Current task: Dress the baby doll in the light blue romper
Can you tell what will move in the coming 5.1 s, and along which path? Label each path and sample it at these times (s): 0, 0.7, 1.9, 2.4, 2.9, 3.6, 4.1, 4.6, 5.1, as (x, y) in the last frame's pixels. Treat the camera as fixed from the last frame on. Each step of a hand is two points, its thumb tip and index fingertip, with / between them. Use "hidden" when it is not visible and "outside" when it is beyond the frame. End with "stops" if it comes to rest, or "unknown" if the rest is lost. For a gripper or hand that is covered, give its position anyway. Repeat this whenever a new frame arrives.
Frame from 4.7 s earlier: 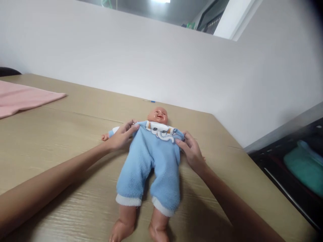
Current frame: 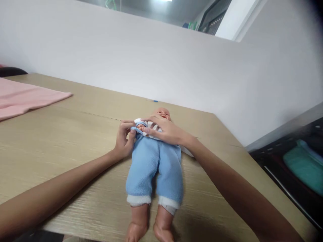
left hand: (133, 130)/(135, 128) (136, 120)/(135, 124) unknown
right hand: (144, 129)/(140, 122) (148, 124)/(147, 126) (155, 122)/(156, 125) (157, 122)/(156, 123) (159, 127)/(160, 126) (177, 135)/(177, 129) (204, 147)/(201, 145) (195, 145)/(203, 133) (178, 142)/(178, 136)

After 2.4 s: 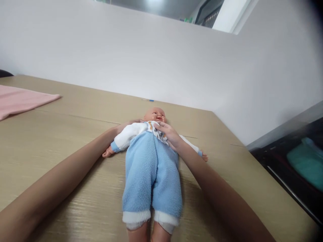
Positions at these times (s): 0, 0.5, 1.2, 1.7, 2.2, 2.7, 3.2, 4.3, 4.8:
right hand: (152, 123)/(151, 125) (155, 129)/(156, 127) (174, 137)/(174, 130) (204, 150)/(200, 146) (194, 147)/(202, 134) (175, 145)/(175, 138) (175, 142)/(175, 141) unknown

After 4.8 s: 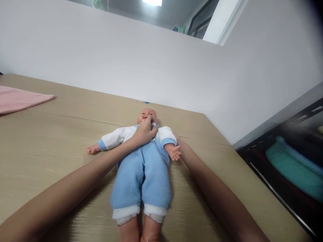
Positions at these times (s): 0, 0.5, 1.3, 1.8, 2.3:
left hand: (157, 126)/(156, 123) (155, 128)/(156, 125) (160, 126)/(158, 126) (163, 132)/(162, 129) (167, 145)/(164, 143)

